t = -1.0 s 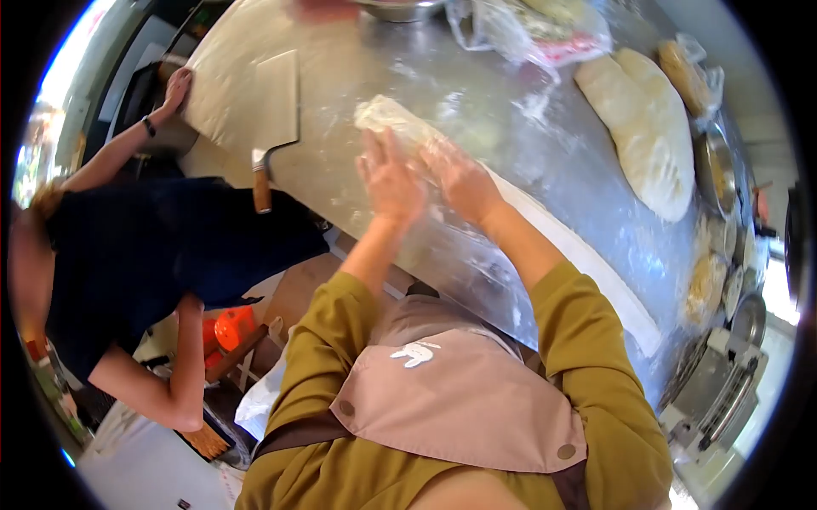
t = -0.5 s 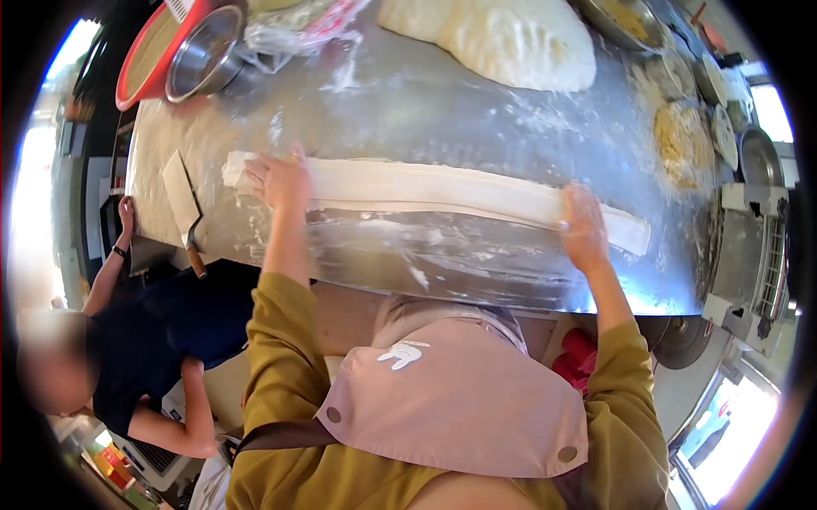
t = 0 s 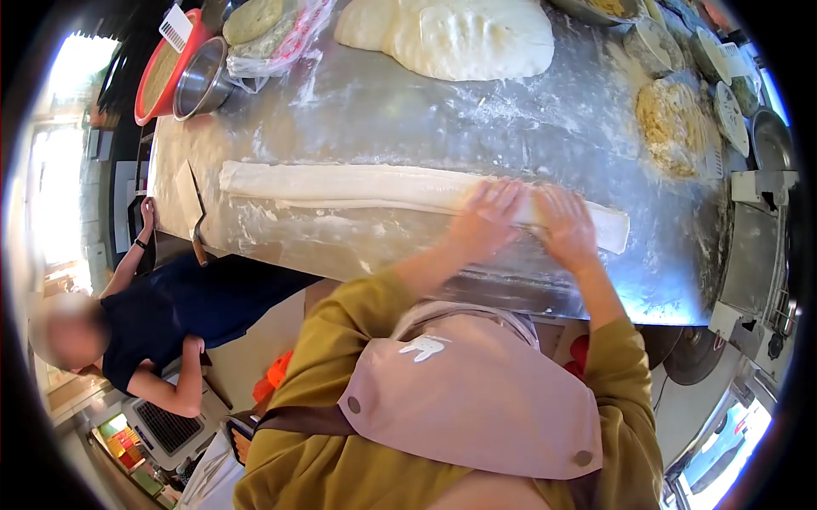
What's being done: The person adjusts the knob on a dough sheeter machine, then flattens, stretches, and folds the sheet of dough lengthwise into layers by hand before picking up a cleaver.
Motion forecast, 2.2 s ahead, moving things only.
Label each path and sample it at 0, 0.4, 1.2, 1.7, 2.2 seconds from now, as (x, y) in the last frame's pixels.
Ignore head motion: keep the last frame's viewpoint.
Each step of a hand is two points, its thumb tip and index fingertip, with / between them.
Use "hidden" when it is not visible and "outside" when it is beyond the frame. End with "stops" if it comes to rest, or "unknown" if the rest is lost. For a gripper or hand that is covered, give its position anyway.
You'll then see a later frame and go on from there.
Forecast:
long folded dough strip: (425, 189) (373, 190) (216, 195) (168, 206) (168, 206)
left hand: (520, 234)/(523, 188) (368, 210)/(355, 165) (257, 200)/(247, 169) (247, 194)/(235, 168) (242, 199)/(229, 170)
right hand: (536, 230)/(546, 191) (555, 237)/(575, 194) (320, 210)/(304, 167) (176, 226)/(179, 209) (186, 234)/(186, 205)

